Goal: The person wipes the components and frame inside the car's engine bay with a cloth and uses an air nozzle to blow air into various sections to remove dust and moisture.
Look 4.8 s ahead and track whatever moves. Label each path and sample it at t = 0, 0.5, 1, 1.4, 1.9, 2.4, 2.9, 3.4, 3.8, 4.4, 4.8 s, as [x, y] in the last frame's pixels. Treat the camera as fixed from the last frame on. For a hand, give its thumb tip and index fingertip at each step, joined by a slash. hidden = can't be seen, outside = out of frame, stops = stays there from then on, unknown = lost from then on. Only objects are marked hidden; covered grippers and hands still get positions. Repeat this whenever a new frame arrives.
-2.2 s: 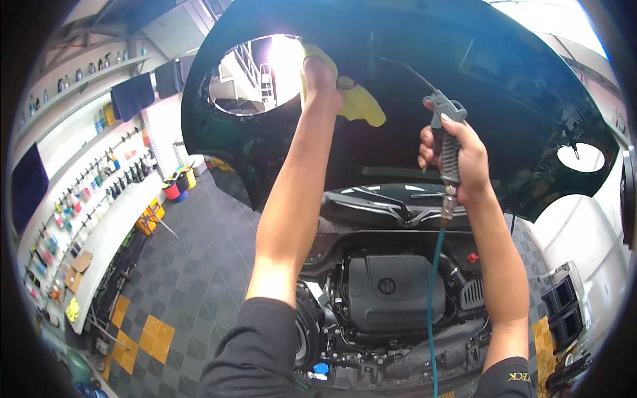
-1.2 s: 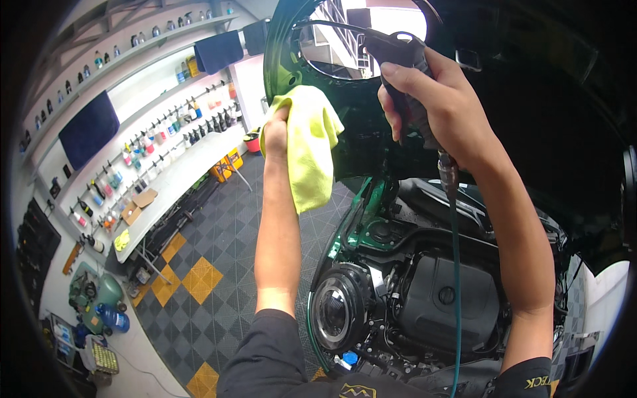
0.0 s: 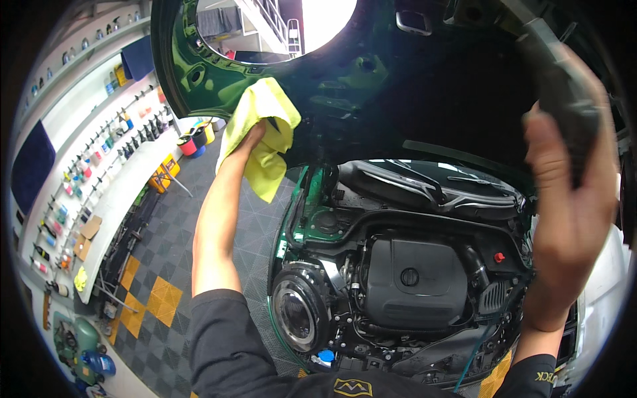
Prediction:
yellow microfiber cloth: [265, 124] [266, 113] [237, 95] [293, 80] [290, 112] [251, 132] [308, 152] [306, 171] [320, 219] [305, 249] [292, 280]
gray air blow gun with teal hose: [562, 99] [413, 95] [371, 76] [399, 100] [426, 116] [402, 144] [415, 171] [419, 198] [394, 194] [362, 191] [348, 185]
left hand: [266, 106]/[261, 91] [262, 98]/[257, 80] [241, 94]/[241, 72] [321, 64]/[318, 48] [294, 112]/[288, 89] [266, 133]/[261, 116] [315, 158]/[312, 140] [308, 157]/[303, 147] [297, 204]/[299, 195] [295, 218]/[299, 211] [281, 255]/[286, 248]
right hand: [525, 114]/[524, 56] [411, 120]/[414, 83] [365, 89]/[367, 80] [394, 109]/[391, 95] [418, 126]/[413, 110] [397, 149]/[393, 138] [414, 169]/[406, 163] [422, 188]/[411, 184] [394, 185]/[383, 184] [358, 183]/[357, 185] [345, 180]/[343, 181]

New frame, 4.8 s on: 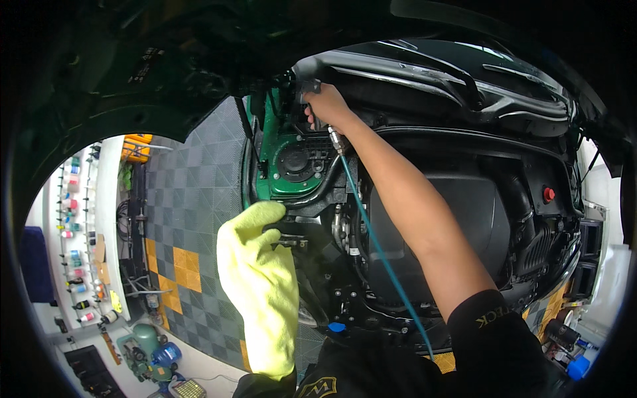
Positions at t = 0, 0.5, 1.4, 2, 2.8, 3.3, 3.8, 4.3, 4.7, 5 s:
yellow microfiber cloth: [261, 279] [261, 262] [266, 146] [304, 39] [183, 217] [222, 283] [210, 276] [239, 102] [229, 95] [137, 124]
gray air blow gun with teal hose: [314, 98] [338, 102] [335, 82] [515, 114] [385, 108] [319, 104] [219, 67] [263, 67] [295, 59] [289, 81]
left hand: [236, 249]/[243, 232] [237, 211]/[246, 193] [240, 121]/[253, 103] [334, 6]/outside [149, 217]/[154, 186] [200, 294]/[199, 267] [204, 285]/[198, 260] [263, 86]/[226, 74] [221, 78]/[215, 71] [164, 106]/[153, 100]
right hand: [305, 92]/[304, 93] [330, 88]/[314, 90] [317, 89]/[318, 83] [504, 96]/[468, 59] [379, 101]/[377, 106] [307, 116]/[305, 92] [221, 91]/[219, 64] [271, 100]/[247, 59] [290, 100]/[272, 67] [284, 114]/[272, 82]

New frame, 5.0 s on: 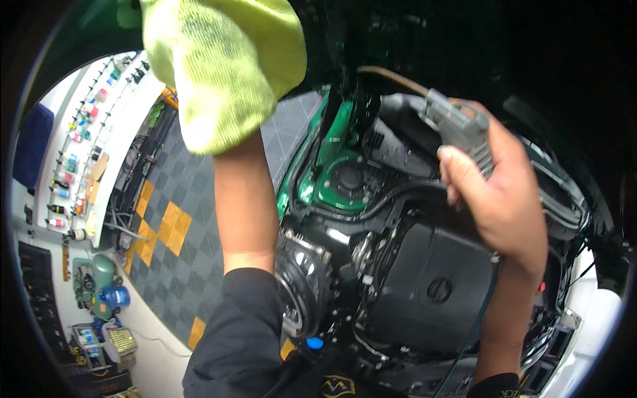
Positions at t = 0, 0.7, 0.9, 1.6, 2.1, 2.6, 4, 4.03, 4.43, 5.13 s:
yellow microfiber cloth: [224, 68] [215, 38] [257, 93] [300, 138] [226, 299] [288, 299] [482, 237] [477, 234] [381, 281] [375, 303]
gray air blow gun with teal hose: [460, 131] [483, 112] [415, 147] [367, 98] [422, 125] [549, 334] [529, 318] [528, 317] [507, 271] [456, 241]
left hand: [261, 67]/[252, 55] [264, 27]/[252, 8] [291, 65]/[273, 51] [304, 118]/[302, 107] [189, 284]/[201, 265] [263, 269]/[293, 248] [472, 238]/[475, 233] [465, 235]/[467, 229] [364, 280]/[376, 270] [361, 306]/[363, 292]
right hand: [449, 153]/[440, 121] [448, 141]/[439, 89] [392, 184]/[385, 123] [372, 133]/[377, 112] [409, 153]/[407, 119] [562, 324]/[565, 309] [538, 303]/[531, 297] [538, 302]/[530, 296] [510, 263]/[503, 261] [452, 229]/[449, 230]

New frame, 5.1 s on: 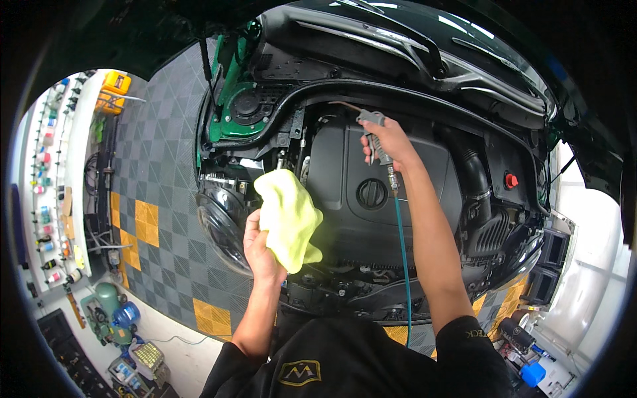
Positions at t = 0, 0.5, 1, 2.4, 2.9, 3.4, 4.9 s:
yellow microfiber cloth: [289, 219] [300, 235] [301, 271] [288, 280] [274, 280] [426, 88] [214, 172]
gray air blow gun with teal hose: [375, 134] [353, 139] [354, 123] [300, 162] [357, 187] [467, 268] [517, 186]
left hand: [273, 225]/[271, 209] [280, 245]/[280, 230] [282, 281]/[281, 267] [270, 286]/[270, 273] [244, 268]/[262, 256] [464, 137]/[464, 109] [189, 175]/[199, 163]
right hand: [365, 122]/[364, 125] [340, 132]/[341, 136] [341, 119]/[343, 122] [286, 159]/[288, 159] [345, 183]/[344, 183] [468, 260]/[460, 250] [520, 174]/[514, 173]

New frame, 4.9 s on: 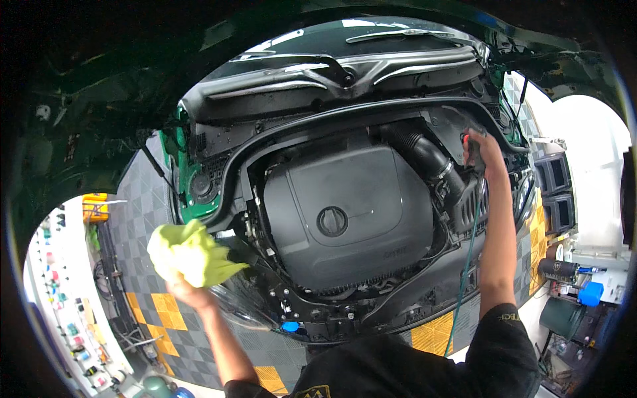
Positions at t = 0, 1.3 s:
yellow microfiber cloth: [191, 255] [310, 189]
gray air blow gun with teal hose: [475, 144] [459, 118]
left hand: [171, 264]/[178, 251] [330, 185]/[325, 176]
right hand: [471, 131]/[466, 133] [450, 103]/[442, 108]

